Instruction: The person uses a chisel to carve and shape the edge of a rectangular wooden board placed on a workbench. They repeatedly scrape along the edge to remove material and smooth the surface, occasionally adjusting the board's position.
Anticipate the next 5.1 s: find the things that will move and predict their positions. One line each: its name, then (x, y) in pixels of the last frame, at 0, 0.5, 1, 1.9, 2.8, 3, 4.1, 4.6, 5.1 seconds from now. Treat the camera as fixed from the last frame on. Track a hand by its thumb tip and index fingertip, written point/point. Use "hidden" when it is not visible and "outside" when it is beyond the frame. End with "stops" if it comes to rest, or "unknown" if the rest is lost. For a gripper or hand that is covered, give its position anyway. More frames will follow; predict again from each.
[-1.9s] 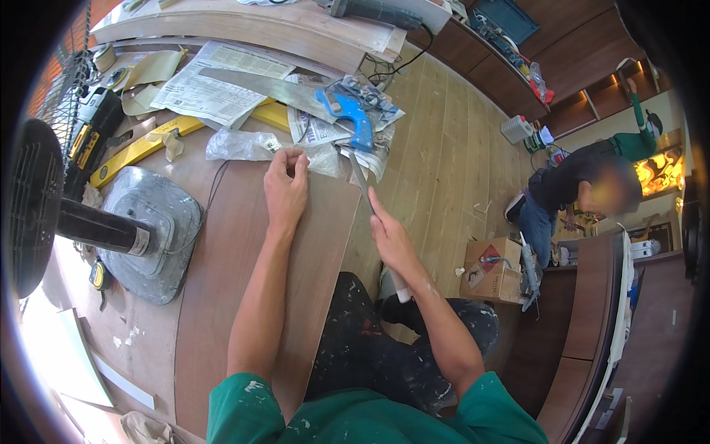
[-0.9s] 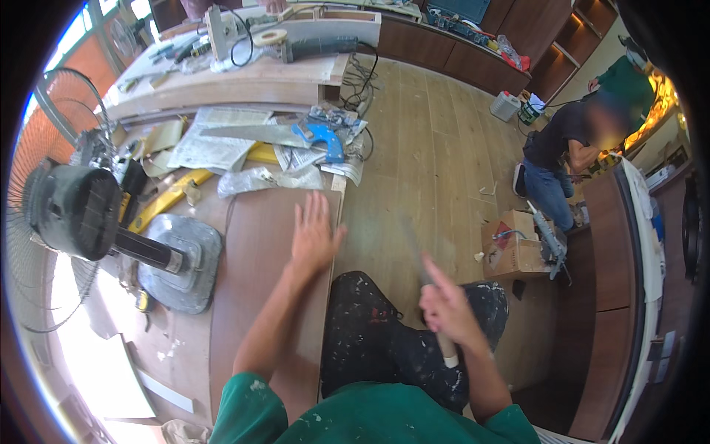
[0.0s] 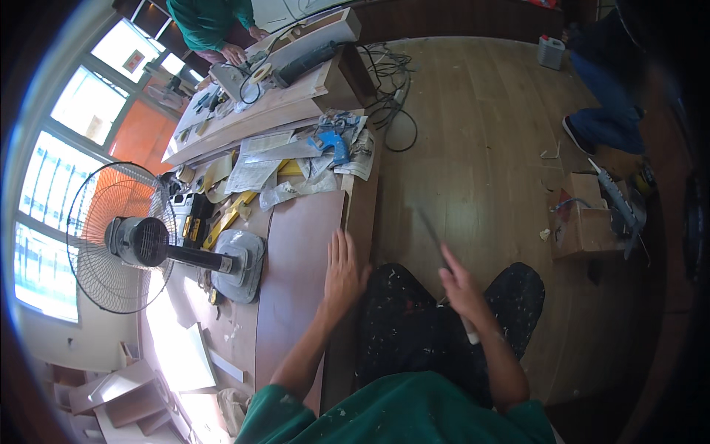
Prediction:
metal file with wooden handle: (448, 270) (363, 227) (364, 211) (369, 269) (380, 234) (376, 222) (373, 215) (368, 242) (375, 201)
left hand: (370, 265)/(347, 232) (341, 298)/(307, 277) (340, 301)/(308, 280) (345, 298)/(312, 279) (353, 299)/(318, 280) (351, 298)/(315, 278) (348, 299)/(313, 278) (343, 300)/(309, 279) (348, 299)/(314, 278)
right hand: (440, 274)/(444, 243) (363, 233)/(353, 207) (361, 231)/(350, 207) (370, 260)/(351, 239) (374, 227)/(359, 205) (370, 222)/(355, 200) (367, 221)/(359, 198) (364, 240)/(350, 219) (367, 213)/(355, 194)

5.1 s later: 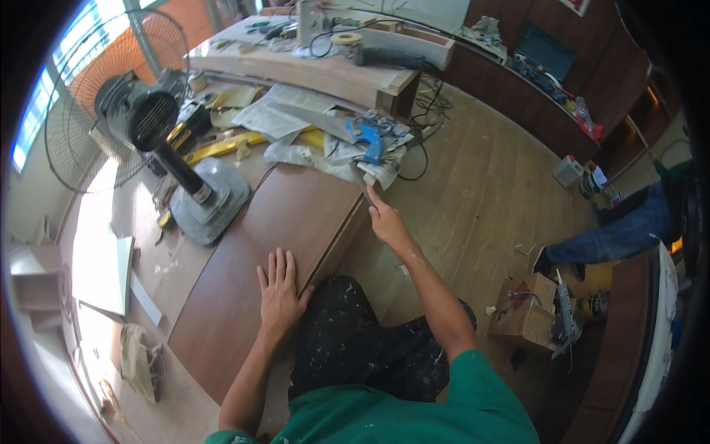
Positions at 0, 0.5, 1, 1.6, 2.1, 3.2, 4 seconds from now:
metal file with wooden handle: (380, 213) (328, 304) (362, 246) (364, 242) (380, 222) (438, 337) (366, 271)
left hand: (312, 290)/(288, 255) (265, 272)/(253, 254) (243, 272)/(231, 258) (242, 271)/(233, 258) (252, 271)/(234, 257) (300, 359)/(271, 329) (344, 303)/(316, 266)
right hand: (367, 220)/(365, 197) (334, 299)/(324, 271) (359, 248)/(356, 221) (367, 233)/(366, 207) (371, 227)/(368, 200) (438, 324)/(441, 309) (363, 269)/(359, 241)

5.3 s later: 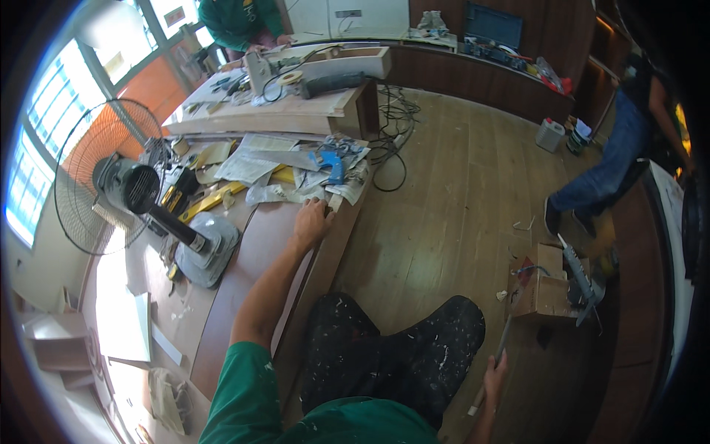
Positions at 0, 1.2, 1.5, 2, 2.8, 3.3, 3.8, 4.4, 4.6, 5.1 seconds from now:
metal file with wooden handle: (500, 350) (459, 357) (455, 376) (456, 386) (432, 282) (402, 269) (384, 263) (383, 257) stops
rectangular brown wooden board: (253, 291) (279, 300) (259, 308) (259, 308) (259, 308) (261, 305) (259, 307) stops
left hand: (332, 215)/(325, 208) (293, 223)/(291, 214) (267, 214)/(268, 207) (277, 220)/(276, 213) (406, 285)/(423, 261) (306, 218)/(299, 221) (301, 220)/(296, 228) (297, 220)/(293, 227) stops
right hand: (490, 357)/(503, 346) (440, 363)/(453, 352) (439, 395)/(455, 387) (450, 398)/(461, 394) (409, 326)/(412, 290) (361, 246)/(364, 242) (351, 244)/(352, 243) (346, 241)/(348, 238) (340, 239)/(342, 236) (338, 237)/(340, 235)

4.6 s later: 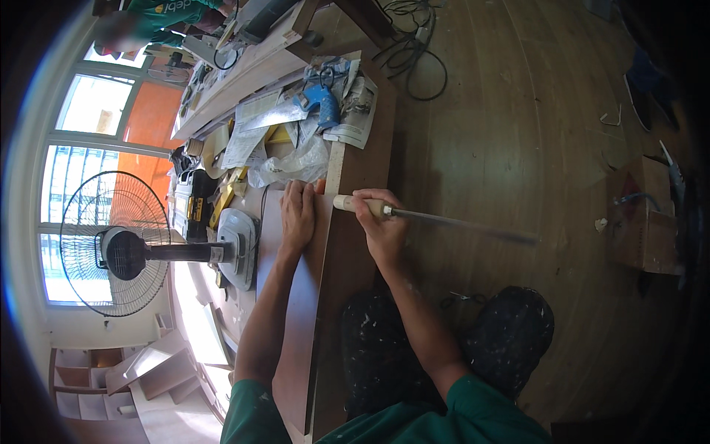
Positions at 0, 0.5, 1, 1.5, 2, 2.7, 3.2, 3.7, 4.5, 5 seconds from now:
metal file with wooden handle: (424, 216) (419, 215) (464, 200) (499, 204) (464, 238) stops
rectangular brown wooden board: (294, 297) (297, 296) (293, 301) (268, 290) (328, 296) (322, 303) (352, 328) (427, 222) (366, 282) (334, 272)
left hand: (308, 187)/(307, 194) (307, 188)/(305, 194) (335, 198)/(317, 194) (352, 164)/(334, 157) (295, 373)/(277, 373) (294, 395)/(305, 393) (225, 379)/(237, 358) (277, 285)/(313, 233) (315, 58)/(368, 59) (255, 293)/(280, 295)
right hand: (360, 201)/(364, 196) (357, 198)/(359, 194) (418, 187)/(420, 191) (483, 221)/(491, 224) (461, 154)/(474, 142) (297, 180)/(332, 155) (536, 170)/(529, 176) (606, 349)/(598, 319) (607, 210)/(551, 177) (447, 242)/(442, 213)

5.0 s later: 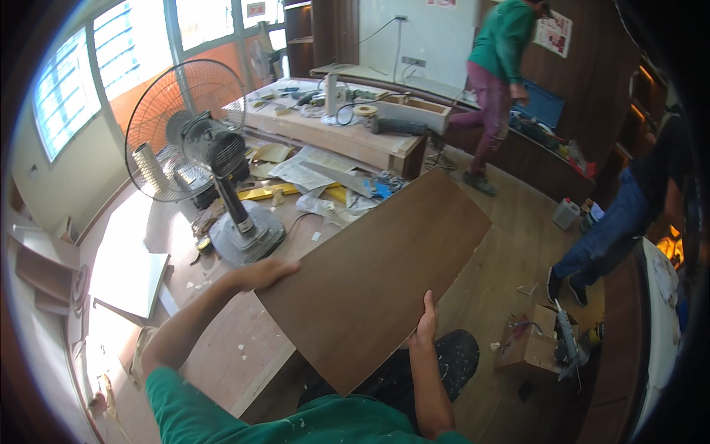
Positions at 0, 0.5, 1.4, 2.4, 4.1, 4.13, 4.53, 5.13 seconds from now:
metal file with wooden handle: (405, 318) (405, 318) (405, 318) (418, 322) (441, 303) (441, 301) (425, 280) (419, 261)
rectangular brown wooden board: (375, 277) (323, 301) (299, 325) (314, 314) (297, 293) (299, 294) (306, 290) (312, 281)
left hand: (297, 266)/(293, 283) (210, 342)/(222, 341) (248, 364)/(218, 349) (244, 336)/(229, 333) (386, 252)/(381, 235) (385, 245)/(378, 230) (390, 228)/(386, 226) (392, 227)/(388, 223)
right hand: (428, 292)/(422, 283) (367, 317)/(368, 310) (326, 358)/(330, 346) (408, 321)/(411, 326) (435, 315)/(433, 319) (434, 314)/(432, 319) (428, 289)/(424, 294) (418, 266)/(425, 263)

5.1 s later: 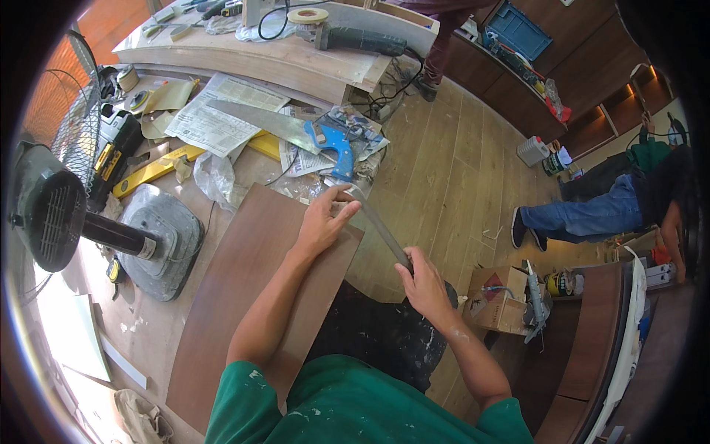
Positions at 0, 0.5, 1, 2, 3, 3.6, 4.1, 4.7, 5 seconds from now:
metal file with wooden handle: (397, 252) (387, 257) (367, 257) (372, 251) (366, 251) (364, 252) (364, 248) (364, 253) (361, 255)
rectangular brown wooden board: (261, 302) (260, 296) (255, 296) (249, 299) (253, 286) stops
left hand: (359, 206)/(349, 193) (367, 221)/(352, 202) (341, 215)/(331, 209) (357, 211)/(341, 200) (356, 215)/(338, 199) (349, 212)/(333, 196) (350, 205)/(333, 192) (353, 211)/(335, 198) (348, 208)/(332, 195)
right hand: (398, 263)/(406, 255) (389, 268)/(388, 275) (350, 269)/(363, 264) (374, 258)/(373, 269) (370, 264)/(373, 275) (367, 261)/(369, 276) (365, 259)/(370, 273) (368, 262)/(371, 274) (362, 262)/(365, 274)

